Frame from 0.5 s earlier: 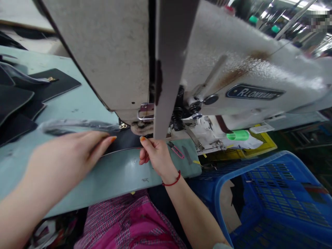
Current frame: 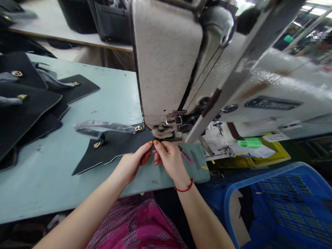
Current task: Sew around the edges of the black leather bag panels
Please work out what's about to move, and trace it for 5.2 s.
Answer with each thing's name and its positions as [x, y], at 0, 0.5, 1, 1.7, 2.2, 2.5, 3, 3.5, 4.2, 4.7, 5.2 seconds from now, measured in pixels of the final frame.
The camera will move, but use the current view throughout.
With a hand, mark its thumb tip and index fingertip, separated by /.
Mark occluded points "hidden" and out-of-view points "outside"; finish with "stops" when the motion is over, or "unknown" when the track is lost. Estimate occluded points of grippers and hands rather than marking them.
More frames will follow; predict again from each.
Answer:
black leather bag panel with plastic-wrapped handle: [114, 146] [118, 145] [120, 145] [119, 147] [118, 146] [117, 143] [115, 142] [118, 151] [136, 174] [128, 187] [157, 185]
left hand: [152, 142]/[148, 153] [151, 143]/[147, 156] [149, 141]/[146, 155] [155, 146]/[149, 154] [155, 143]/[153, 149] [155, 139]/[147, 148] [155, 136]/[146, 143] [153, 136]/[149, 148] [148, 149]/[149, 148] [147, 138]/[148, 127] [149, 135]/[149, 130]
right hand: [155, 140]/[155, 155] [157, 141]/[153, 152] [155, 143]/[157, 153] [157, 145]/[156, 153] [158, 144]/[155, 151] [155, 154]/[151, 161] [151, 168]/[149, 174] [151, 169]/[151, 176] [162, 150]/[154, 155] [151, 142]/[154, 157] [157, 150]/[164, 160]

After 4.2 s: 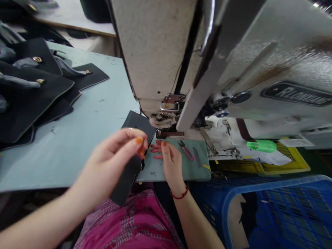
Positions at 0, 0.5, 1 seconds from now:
black leather bag panel with plastic-wrapped handle: [131, 163] [122, 174] [151, 177]
left hand: [145, 138]/[148, 139] [148, 129]/[149, 118] [150, 127]/[151, 121]
right hand: [162, 143]/[154, 147] [151, 133]/[154, 149] [156, 142]/[163, 153]

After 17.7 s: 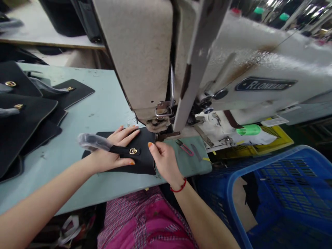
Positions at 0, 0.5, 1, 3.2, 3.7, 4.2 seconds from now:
black leather bag panel with plastic-wrapped handle: [123, 151] [113, 155] [112, 152] [96, 145] stops
left hand: [135, 161]/[138, 130] [142, 161]/[141, 133] [139, 149]/[139, 128] [143, 140]/[152, 148] [153, 134]/[152, 143] [152, 132]/[150, 137]
right hand: [150, 143]/[158, 157] [154, 141]/[164, 153] [157, 149]/[165, 160] [153, 133]/[148, 145] [159, 157]/[155, 169] [156, 165]/[153, 175]

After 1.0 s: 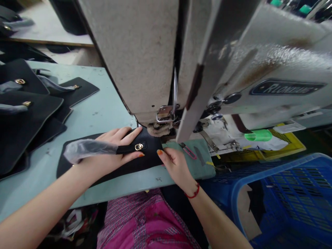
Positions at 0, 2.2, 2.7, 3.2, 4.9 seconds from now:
black leather bag panel with plastic-wrapped handle: [112, 154] [96, 147] [96, 147] [94, 146] [120, 190]
left hand: [140, 151]/[140, 129] [144, 142]/[153, 150] [154, 136]/[153, 144] [153, 134]/[151, 138] [150, 130]/[148, 121]
right hand: [158, 152]/[166, 163] [154, 135]/[149, 147] [160, 160]/[155, 171] [157, 167]/[154, 178] [148, 142]/[150, 156]

